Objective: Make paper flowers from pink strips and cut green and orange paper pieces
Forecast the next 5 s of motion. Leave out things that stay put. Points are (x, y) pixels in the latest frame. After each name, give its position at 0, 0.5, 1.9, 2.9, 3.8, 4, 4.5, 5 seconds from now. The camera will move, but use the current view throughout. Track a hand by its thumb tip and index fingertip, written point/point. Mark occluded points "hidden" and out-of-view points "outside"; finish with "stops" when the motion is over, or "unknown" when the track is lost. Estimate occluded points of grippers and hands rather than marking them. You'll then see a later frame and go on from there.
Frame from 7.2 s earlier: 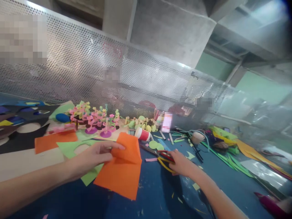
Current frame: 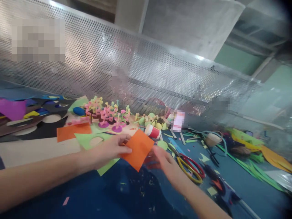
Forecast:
orange paper sheet: (138, 149) (133, 182) (127, 195) (132, 151) (132, 150) stops
left hand: (135, 152)/(138, 143) (137, 161)/(137, 168) (136, 171)/(137, 175) (134, 153)/(137, 154) (134, 153)/(137, 153) (134, 153)/(138, 152) (134, 153)/(138, 154) (134, 152)/(138, 152)
right hand: (154, 145)/(146, 151) (151, 153)/(145, 161) (138, 171)/(139, 176) (142, 163)/(143, 166) (144, 159)/(142, 163) (145, 157)/(143, 163) (146, 157)/(148, 163) (152, 151)/(147, 157)

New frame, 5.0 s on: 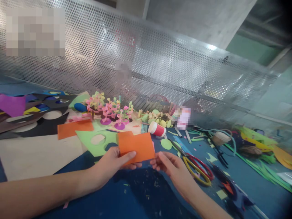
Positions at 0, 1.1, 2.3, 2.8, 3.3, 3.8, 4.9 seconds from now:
orange paper sheet: (138, 148) (140, 152) (140, 160) (138, 174) (136, 160) (138, 167) (141, 162)
left hand: (138, 152)/(142, 152) (140, 157)/(143, 158) (137, 149)/(144, 151) (154, 155)/(153, 155) (149, 141)/(148, 144) (148, 146)/(144, 150) (148, 142)/(145, 144)
right hand: (158, 152)/(153, 158) (152, 162)/(161, 168) (155, 159)/(159, 165) (152, 160)/(156, 161) (150, 144)/(150, 149) (149, 150)/(148, 153) (150, 143)/(149, 146)

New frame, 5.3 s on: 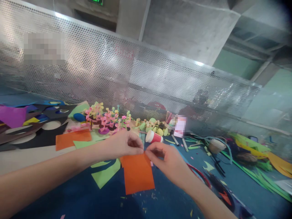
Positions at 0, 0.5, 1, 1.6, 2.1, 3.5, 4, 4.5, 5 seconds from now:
orange paper sheet: (138, 173) (138, 175) (140, 180) (144, 178) (144, 179) (143, 173) (143, 172) stops
left hand: (144, 152)/(142, 153) (144, 151)/(142, 153) (141, 154)/(140, 158) (142, 155)/(141, 157) (142, 155)/(141, 157) (141, 157)/(139, 158) (142, 154)/(140, 155) stops

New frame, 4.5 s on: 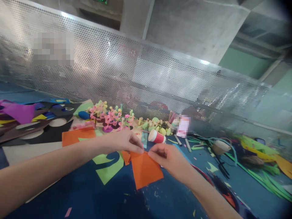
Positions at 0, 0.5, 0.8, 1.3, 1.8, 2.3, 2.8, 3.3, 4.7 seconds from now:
orange paper sheet: (146, 169) (146, 168) (146, 168) (146, 167) (145, 170) (144, 170) (143, 169) (143, 168) (139, 165)
left hand: (145, 153)/(144, 154) (145, 153)/(144, 153) (145, 153)/(142, 156) (144, 155)/(144, 154) (143, 158)/(142, 158) (143, 158)/(141, 160) (144, 162)/(142, 160) stops
right hand: (149, 153)/(149, 159) (148, 153)/(148, 160) (149, 155)/(149, 159) (149, 154)/(150, 160) (148, 158)/(148, 161) (148, 159)/(147, 161) (148, 159)/(148, 163) (146, 160)/(147, 164) (147, 162)/(147, 163)

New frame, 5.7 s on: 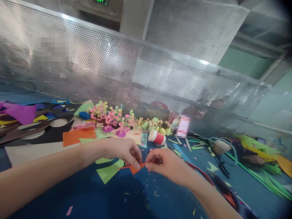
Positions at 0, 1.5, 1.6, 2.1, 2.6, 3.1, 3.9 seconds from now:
orange paper sheet: (136, 168) (133, 175) (134, 177) (145, 164) (143, 165) (143, 164) (143, 167)
dark blue hot glue gun: (229, 195) (229, 195) (229, 195) (229, 195) outside (225, 195) (172, 192)
left hand: (141, 172)/(141, 166) (141, 175)/(142, 172) (143, 176)/(143, 173) (149, 162)/(148, 162) (145, 164)/(144, 164) stops
right hand: (147, 166)/(145, 168) (147, 167)/(144, 169) (148, 167)/(145, 168) (235, 192)/(248, 207) (251, 205)/(256, 218) (207, 195)/(202, 192) (166, 200)/(164, 184)

